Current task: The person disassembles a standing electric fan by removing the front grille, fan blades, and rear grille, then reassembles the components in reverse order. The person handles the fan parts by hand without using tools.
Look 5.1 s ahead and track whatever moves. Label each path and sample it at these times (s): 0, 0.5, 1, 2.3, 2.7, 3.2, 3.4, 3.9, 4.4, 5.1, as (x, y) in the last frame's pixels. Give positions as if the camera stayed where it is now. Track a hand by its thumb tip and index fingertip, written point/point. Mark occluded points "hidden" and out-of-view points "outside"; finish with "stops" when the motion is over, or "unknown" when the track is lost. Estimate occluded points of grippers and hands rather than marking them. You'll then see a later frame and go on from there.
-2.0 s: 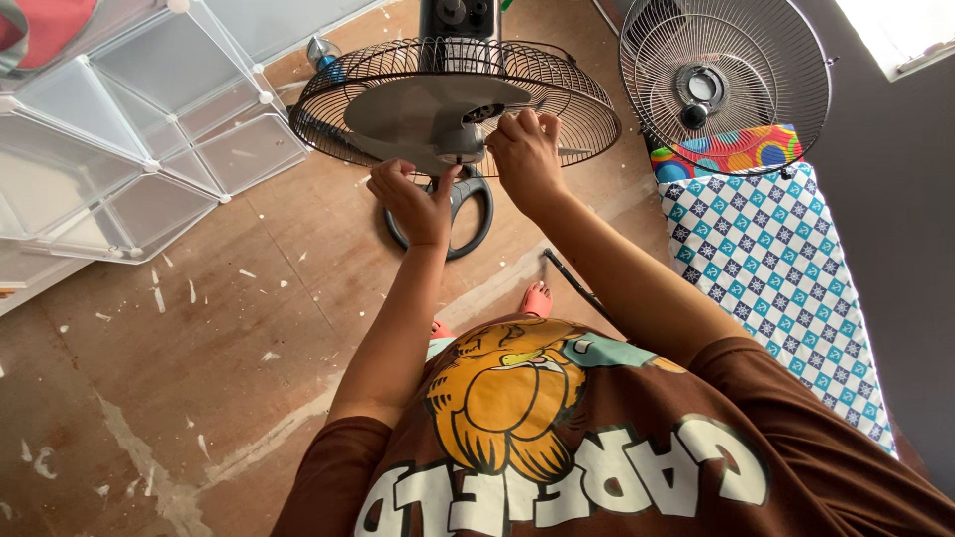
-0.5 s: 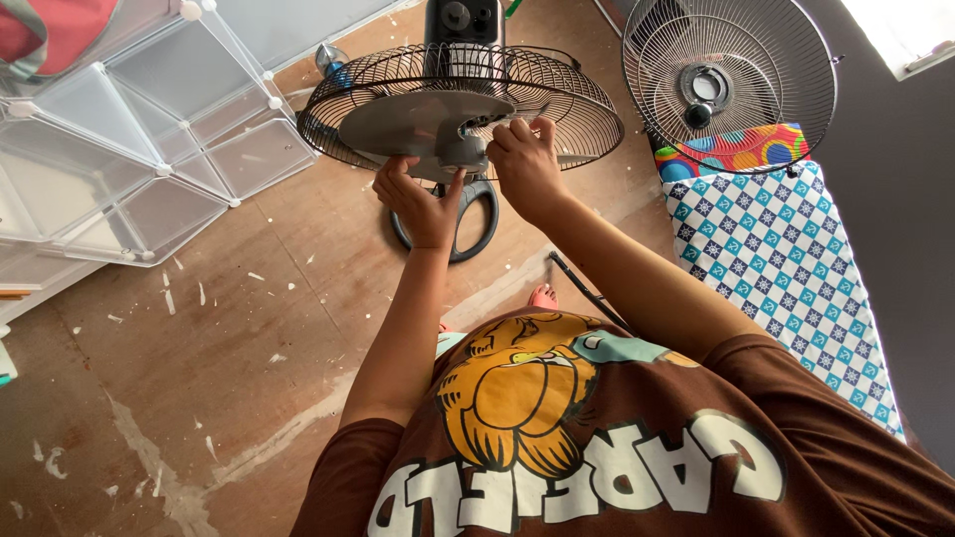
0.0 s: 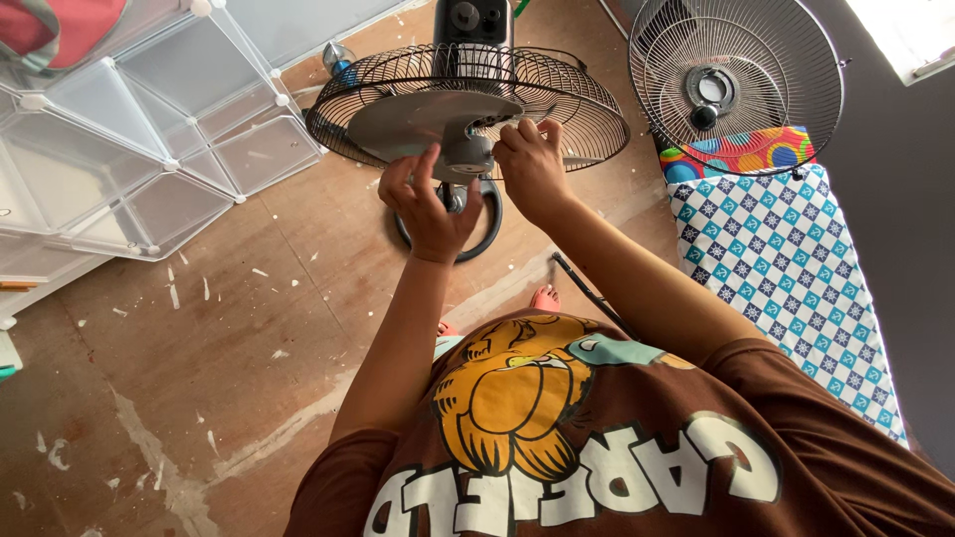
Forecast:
gray three-blade fan propeller: (464, 145) (468, 141) (466, 148) (468, 195) (464, 205) (498, 214) (534, 211) (624, 200) (718, 160) (789, 90)
left hand: (476, 178)/(430, 145) (467, 145)/(441, 72) (424, 147)/(448, 70) (362, 229)/(311, 196) (349, 241)/(328, 217) (384, 235)/(366, 201) (414, 243)/(402, 192) (514, 246)/(490, 191) (592, 219)/(574, 164) (682, 92)/(672, 31)
right hand: (504, 157)/(499, 156) (501, 157)/(498, 156) (500, 158)/(498, 159) (506, 209)/(503, 208) (503, 214)/(502, 213) (541, 226)/(540, 223) (581, 227)/(581, 223) (685, 209)/(690, 206) (803, 158)/(808, 157) (862, 91)/(871, 87)

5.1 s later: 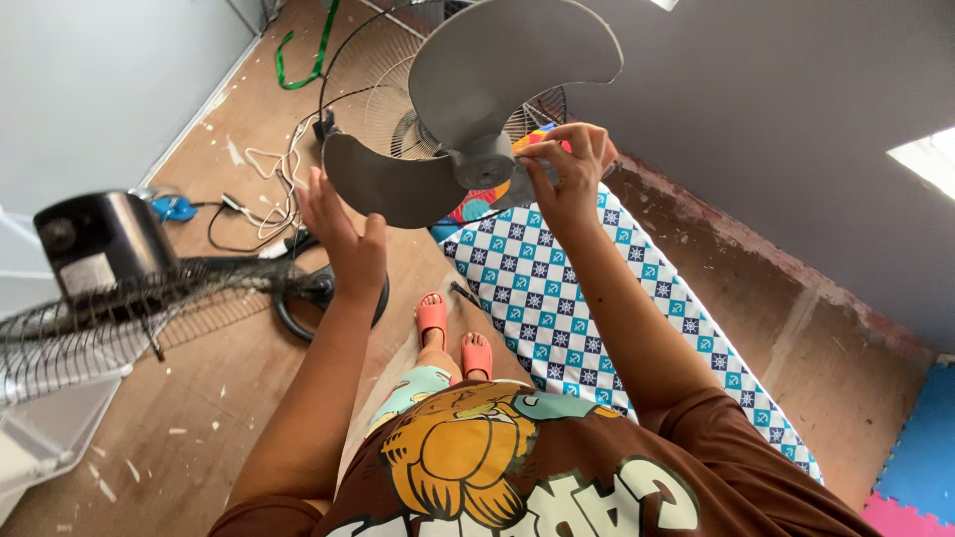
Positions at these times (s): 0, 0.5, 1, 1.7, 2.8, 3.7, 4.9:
gray three-blade fan propeller: (482, 160) (548, 22) (550, 30) (549, 41) (422, 112) stops
left hand: (376, 213)/(326, 170) (412, 45)/(395, 46) (434, 9)/(421, 32) (452, 20)/(436, 38) (470, 18)/(450, 17) (470, 60)/(442, 8) (261, 213)/(194, 171)
right hand: (522, 160)/(524, 156) (557, 84)/(560, 82) (558, 83)/(562, 86) (554, 97)/(558, 102) (554, 76)/(574, 47) (521, 85)/(541, 40) (277, 205)/(246, 148)

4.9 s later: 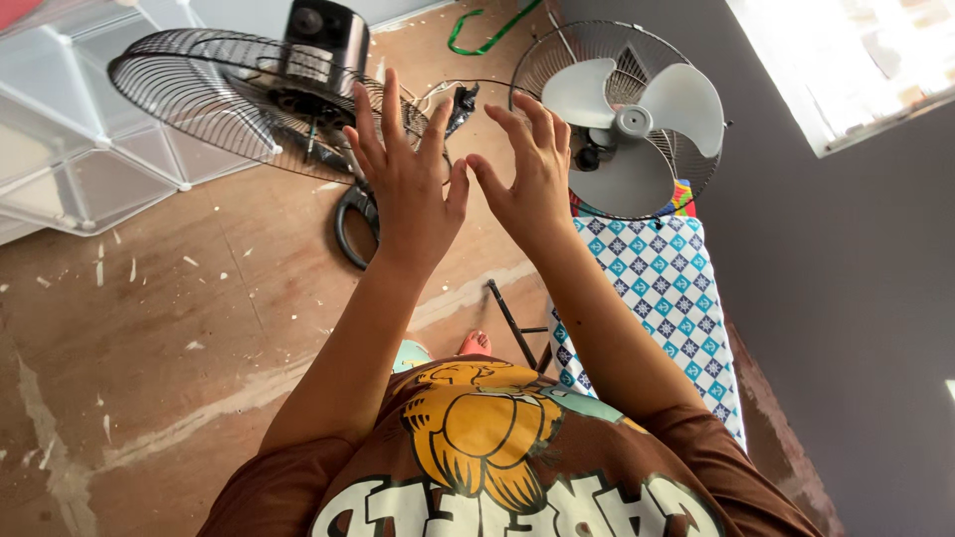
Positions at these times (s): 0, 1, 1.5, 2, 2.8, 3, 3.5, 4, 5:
black star-shaped lock nut: (312, 107) (312, 107) (312, 107) (312, 107) (374, 169) (384, 165) (403, 160) (415, 166) (411, 172)
left hand: (462, 159)/(450, 100) (274, 182)/(230, 121) (251, 232)/(205, 173) (277, 230)/(226, 169) (321, 207)/(287, 147) (325, 206)/(307, 148) (334, 201)/(339, 147) (339, 204)/(360, 158) (333, 209)/(354, 158)
right hand: (473, 160)/(490, 108) (337, 196)/(339, 154) (367, 228)/(379, 201) (403, 199)/(409, 192) (397, 177)/(390, 185) (406, 169)/(397, 183) (420, 164)/(409, 171) (430, 167)/(420, 171) (398, 162)/(432, 174)

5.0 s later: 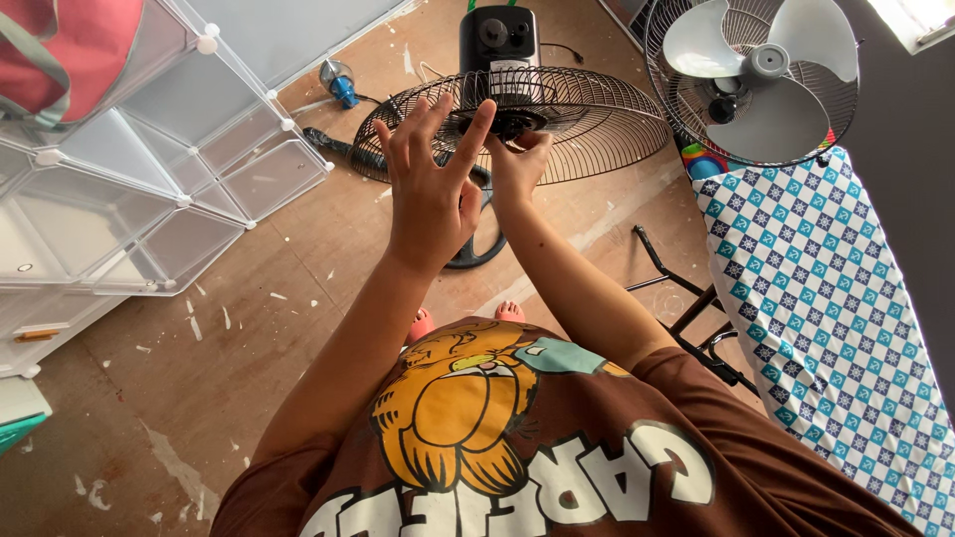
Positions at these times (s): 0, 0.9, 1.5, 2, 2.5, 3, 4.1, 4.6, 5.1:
black star-shaped lock nut: (512, 128) (495, 130) (497, 131) (504, 141) (501, 136) (501, 141) (498, 150) (495, 142) (487, 144)
left hand: (462, 178)/(489, 109) (421, 196)/(356, 134) (420, 198)/(363, 135) (448, 224)/(436, 177) (459, 214)/(458, 170) (445, 179)/(446, 121) (442, 183)/(445, 127) (437, 182)/(444, 125) (432, 179)/(441, 125)
right hand: (485, 129)/(520, 132) (520, 139)/(489, 149) (519, 132)/(501, 139) (487, 140)/(520, 133) (537, 137)/(536, 142) (531, 138)/(485, 146) (487, 172)/(494, 141) (527, 153)/(501, 163) (523, 139)/(480, 147)

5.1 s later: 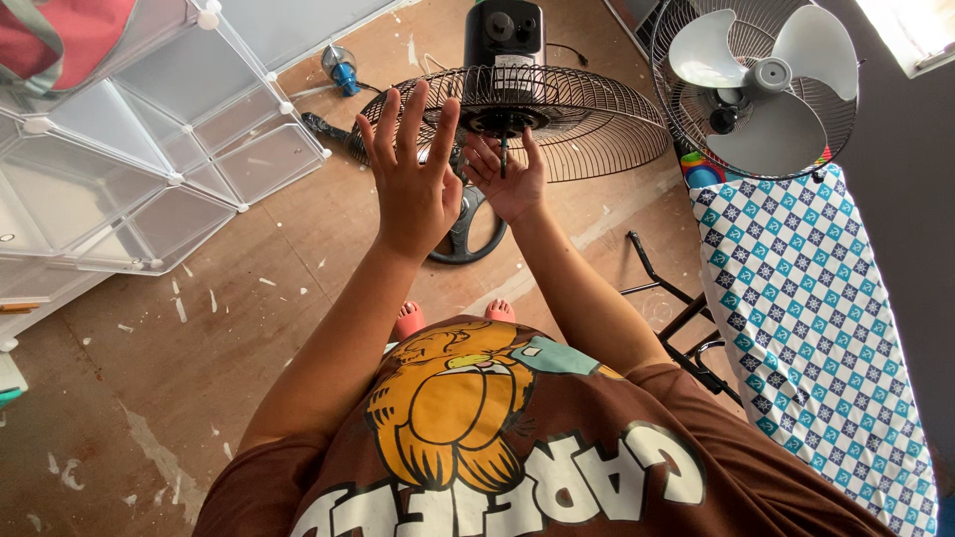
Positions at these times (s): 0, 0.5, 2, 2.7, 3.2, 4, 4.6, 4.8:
right hand: (530, 130)/(487, 136) (528, 140)/(523, 129) (524, 131)/(501, 134) (490, 155)/(492, 131) (526, 149)/(487, 151) (535, 145)/(523, 132) (539, 146)/(532, 137) (524, 138)/(503, 143)

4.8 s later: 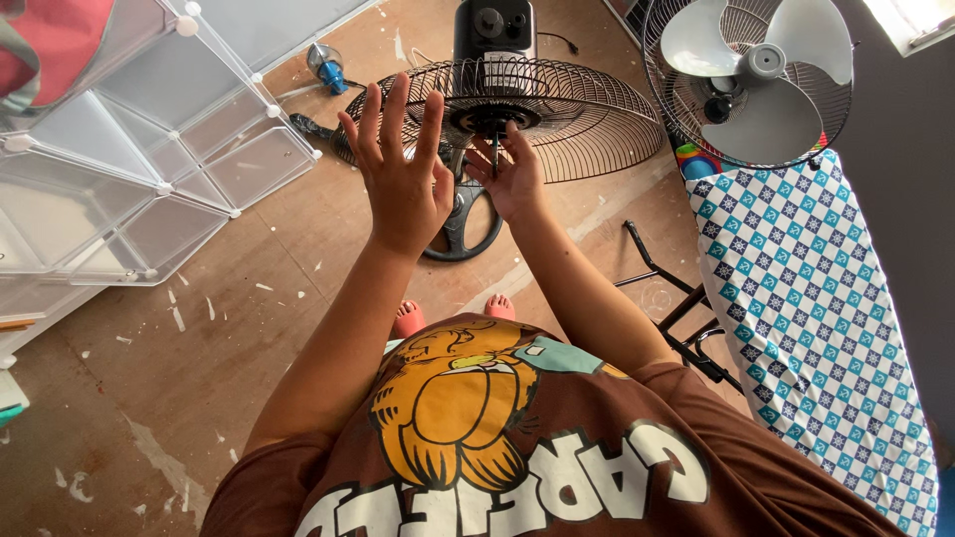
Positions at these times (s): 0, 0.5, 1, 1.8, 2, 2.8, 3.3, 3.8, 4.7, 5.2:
black wire rear fan grille: (500, 118) (500, 118) (528, 111) (531, 105) (530, 104) (522, 102) (521, 101) (508, 100) (504, 149) (518, 172)
black star-shaped lock nut: (495, 128) (488, 169) (537, 197) (537, 172) (532, 163) (526, 126) (531, 136) (532, 134) (630, 126) (635, 134)
left hand: (428, 157)/(438, 97) (440, 157)/(456, 102) (444, 142)/(476, 97) (450, 147)/(488, 101) (449, 145)/(488, 105) (423, 86)/(450, 63) (423, 76)/(446, 55) (401, 87)/(429, 62) (422, 127)/(464, 92) (470, 151)/(506, 120)
right hand: (513, 126)/(493, 132) (508, 161)/(495, 167) (536, 204)/(556, 186) (505, 191)/(548, 145) (498, 185)/(542, 134) (491, 148)/(535, 96) (492, 160)/(539, 105) (490, 158)/(541, 101) (588, 162)/(643, 87) (595, 171)/(647, 96)

